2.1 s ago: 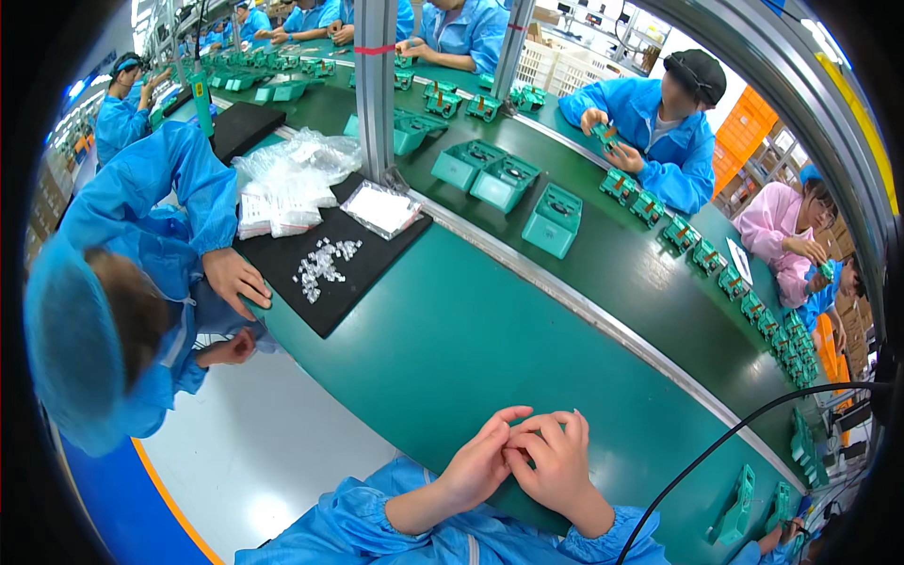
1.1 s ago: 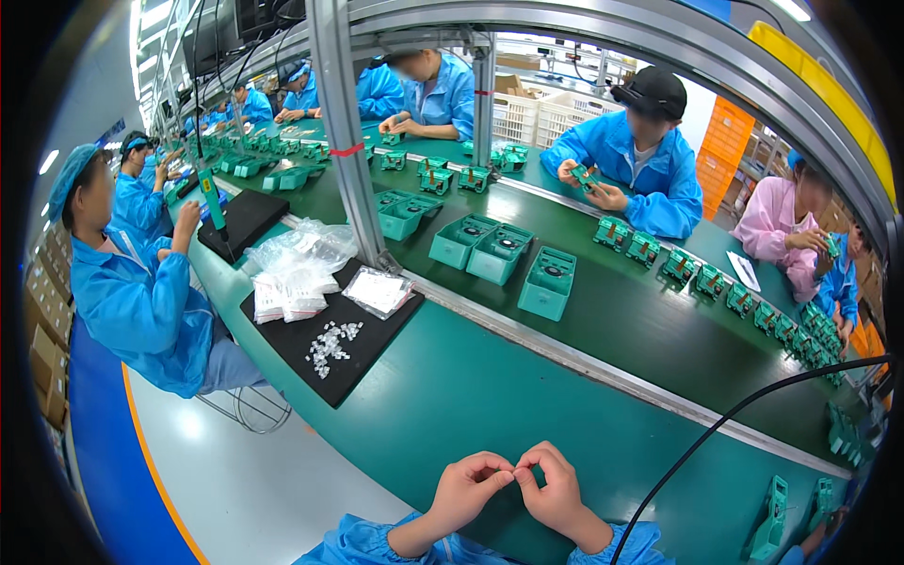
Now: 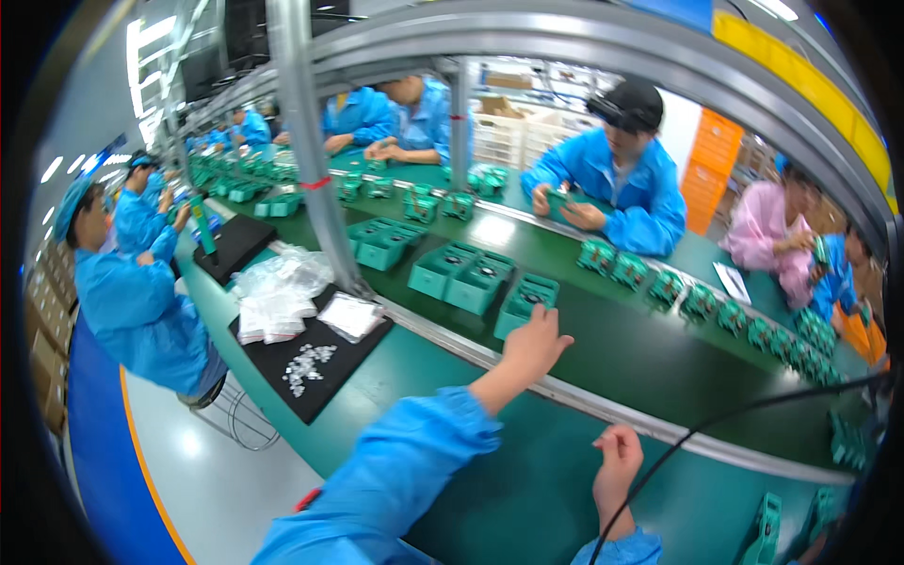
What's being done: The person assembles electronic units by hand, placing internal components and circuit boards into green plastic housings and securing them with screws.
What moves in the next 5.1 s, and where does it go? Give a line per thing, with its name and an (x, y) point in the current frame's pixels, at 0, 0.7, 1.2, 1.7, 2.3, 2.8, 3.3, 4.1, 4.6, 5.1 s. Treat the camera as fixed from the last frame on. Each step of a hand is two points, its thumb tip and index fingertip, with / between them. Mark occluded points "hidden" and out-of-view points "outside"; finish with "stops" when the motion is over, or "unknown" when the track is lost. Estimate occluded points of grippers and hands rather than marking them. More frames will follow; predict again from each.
green plastic housing with fan: (527, 305) (557, 470) (544, 484) (551, 488) (556, 481) (559, 469) (577, 469) (566, 479) (564, 480) (545, 485)
left hand: (568, 349)/(552, 333) (522, 445)/(518, 446) (506, 559)/(520, 546) (505, 560)/(520, 549) (511, 552)/(523, 544) (515, 545)/(525, 535) (533, 560)/(533, 557) (523, 557)/(529, 552) (522, 559)/(526, 552) (502, 558)/(520, 548)
right hand: (605, 436)/(604, 442) (601, 489)/(592, 483) (564, 472)/(569, 470) (557, 474)/(563, 473) (562, 469)/(564, 468) (566, 462)/(565, 457) (588, 467)/(589, 458) (577, 473)/(576, 465) (575, 471)/(576, 466) (558, 469)/(560, 467)

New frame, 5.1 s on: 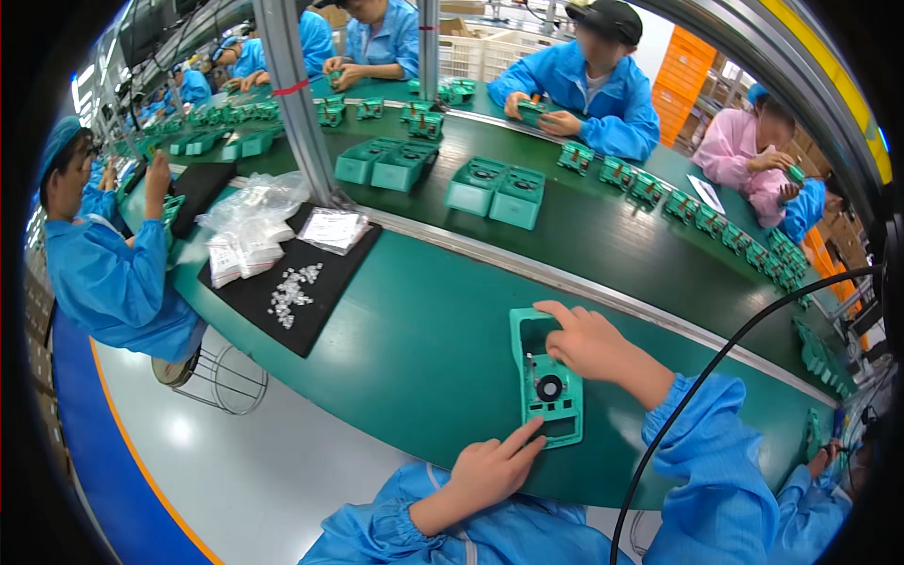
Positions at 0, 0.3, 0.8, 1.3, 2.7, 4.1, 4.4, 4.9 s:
green plastic housing with fan: (547, 377) (550, 381) (551, 377) (548, 375) (764, 418) hidden hidden hidden
green plastic housing with fan: (517, 196) (517, 196) (517, 196) (517, 196) (517, 196) (617, 322) (562, 349) (561, 349)
left hand: (525, 458)/(541, 443) (523, 460)/(539, 446) (521, 457)/(539, 442) (520, 455)/(536, 441) (429, 368)/(447, 361) (550, 300)/(559, 291) (521, 329)/(533, 326) (538, 423)/(546, 407)
right hand: (559, 357)/(561, 355) (565, 363)/(564, 359) (560, 352)/(560, 347) (555, 362)/(553, 346) (764, 423)/(775, 412) (678, 386)/(677, 380) (634, 369)/(628, 367) (548, 420)/(549, 414)

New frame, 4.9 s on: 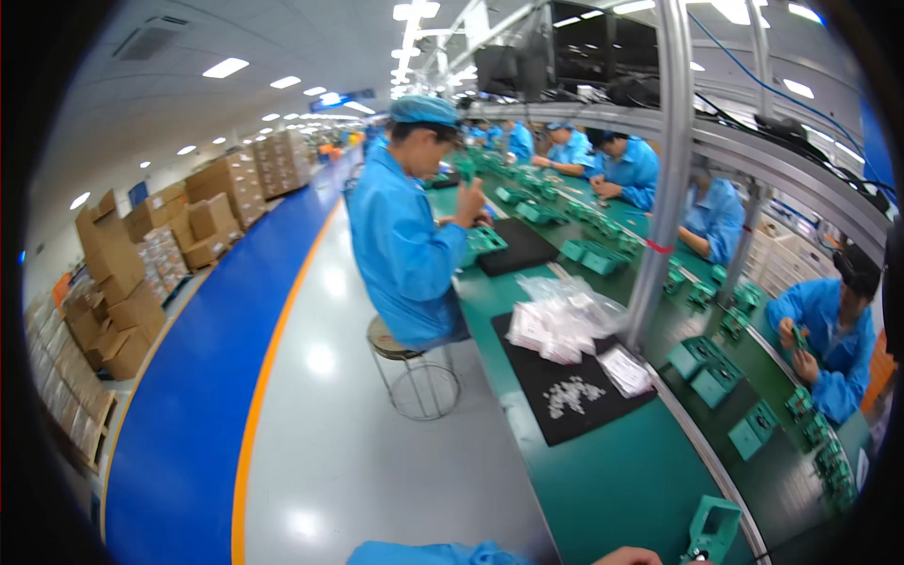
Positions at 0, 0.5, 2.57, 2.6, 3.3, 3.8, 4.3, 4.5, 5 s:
green plastic housing with fan: (753, 429) (753, 429) (753, 429) (753, 429) (753, 429) (753, 429) (776, 445) (750, 459) (734, 553)
green plastic housing with fan: (715, 381) (715, 381) (715, 381) (715, 381) (715, 381) (722, 396) (744, 417) (742, 424) (689, 537)
green plastic housing with fan: (692, 357) (692, 357) (692, 357) (692, 357) (692, 357) (699, 370) (725, 390) (734, 387) (666, 509)
left hand: outside outside outside outside (636, 490)/(654, 461) (738, 402)/(718, 367) (744, 443)/(745, 393) (728, 443)/(752, 400) (702, 516)/(703, 560)
right hand: outside outside (704, 545)/(714, 532) (709, 543)/(716, 532) unknown

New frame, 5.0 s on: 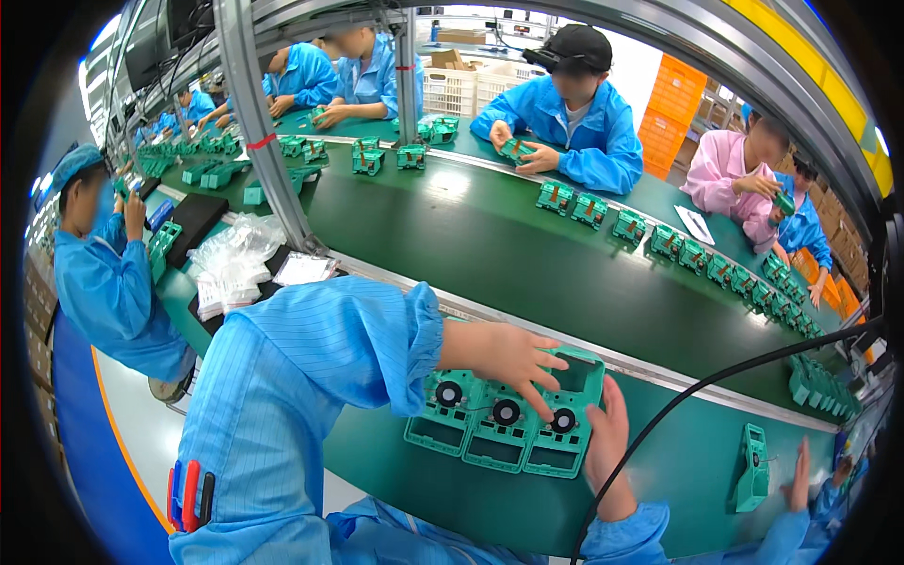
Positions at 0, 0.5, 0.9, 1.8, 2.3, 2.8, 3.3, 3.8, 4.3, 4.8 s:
left hand: (507, 373)/(548, 417) (267, 314)/(269, 293) (288, 337)/(285, 323) (309, 328)/(310, 326) (502, 443)/(512, 447) (488, 440)/(490, 448) (473, 503)/(481, 513) (476, 522)/(488, 533) (471, 524)/(473, 526) (527, 518)/(536, 506)
right hand: (590, 410)/(608, 377) (592, 412)/(606, 372) (599, 397)/(616, 361) (546, 426)/(558, 383) (521, 451)/(522, 443) (627, 456)/(629, 446) (489, 530)/(499, 515) (508, 558)/(520, 549) (493, 539)/(505, 535) (584, 451)/(589, 448)

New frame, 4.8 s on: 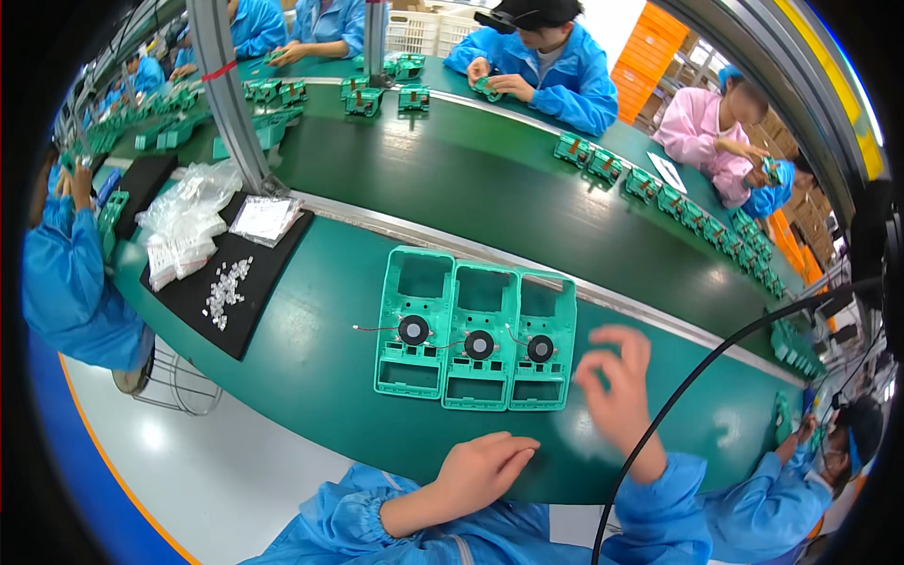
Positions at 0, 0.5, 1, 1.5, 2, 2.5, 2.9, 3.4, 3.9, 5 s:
green plastic housing with fan: (542, 342) (544, 341) (544, 340) (549, 341) (711, 398) (781, 412) stops
left hand: (527, 454)/(533, 440) (514, 439)/(534, 401) (516, 437)/(535, 398) (512, 429)/(531, 398) (474, 402)/(495, 386) (479, 403)/(494, 386) (457, 412)/(477, 399) (468, 420)/(474, 415) (469, 406)/(482, 387) (465, 399)/(474, 379)
right hand: (576, 379)/(582, 376) (559, 326)/(565, 328) (554, 324)/(561, 321) (561, 297)/(548, 261) (733, 417)/(738, 417) (527, 418)/(532, 401) (478, 416)/(479, 407) (473, 422)/(478, 413) (510, 311)/(516, 310) (506, 310)/(506, 303)

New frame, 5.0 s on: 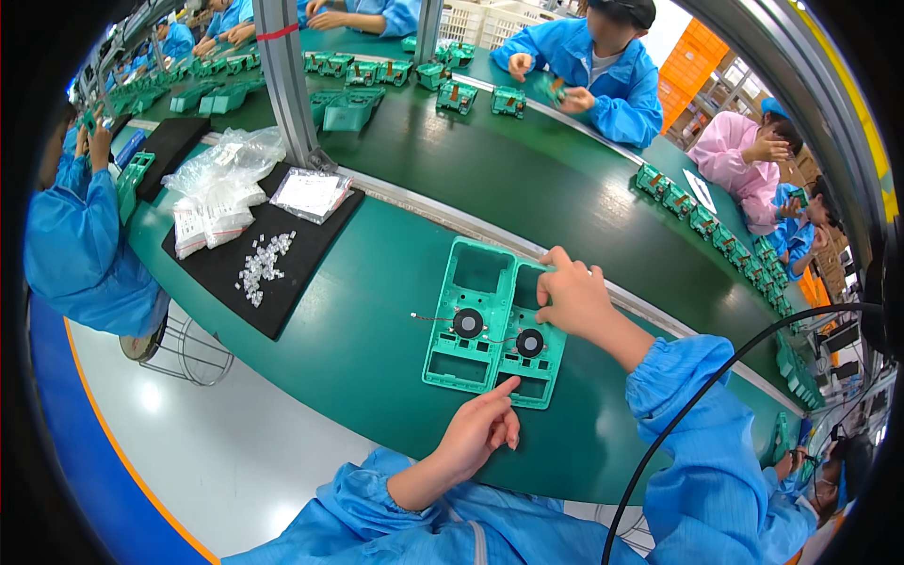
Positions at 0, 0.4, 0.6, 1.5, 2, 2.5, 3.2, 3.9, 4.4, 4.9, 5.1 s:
green plastic housing with fan: (533, 333) (543, 348) (636, 387) (738, 419) stops
green plastic housing with fan: (469, 315) (469, 315) (469, 315) (469, 315) (469, 315) (472, 315) (473, 316) (546, 349) (713, 406) (715, 417) (715, 417)
left hand: (507, 400)/(512, 381) (491, 407)/(510, 385) (479, 417)/(489, 379) (480, 401)/(487, 355) (479, 411)/(494, 410) (493, 419)/(496, 382) (501, 421)/(497, 383) (456, 414)/(461, 375) (442, 392)/(453, 357) (563, 433)/(595, 410) (640, 417)/(661, 400)
right hand: (550, 314)/(551, 308) (601, 337)/(589, 334) (670, 415)/(674, 406) (483, 415)/(485, 407) (493, 414)/(498, 412) (501, 304)/(504, 302) (499, 296)/(501, 299) (581, 373)/(585, 364) (684, 417)/(693, 416) (600, 456)/(621, 444) (602, 454)/(621, 443)

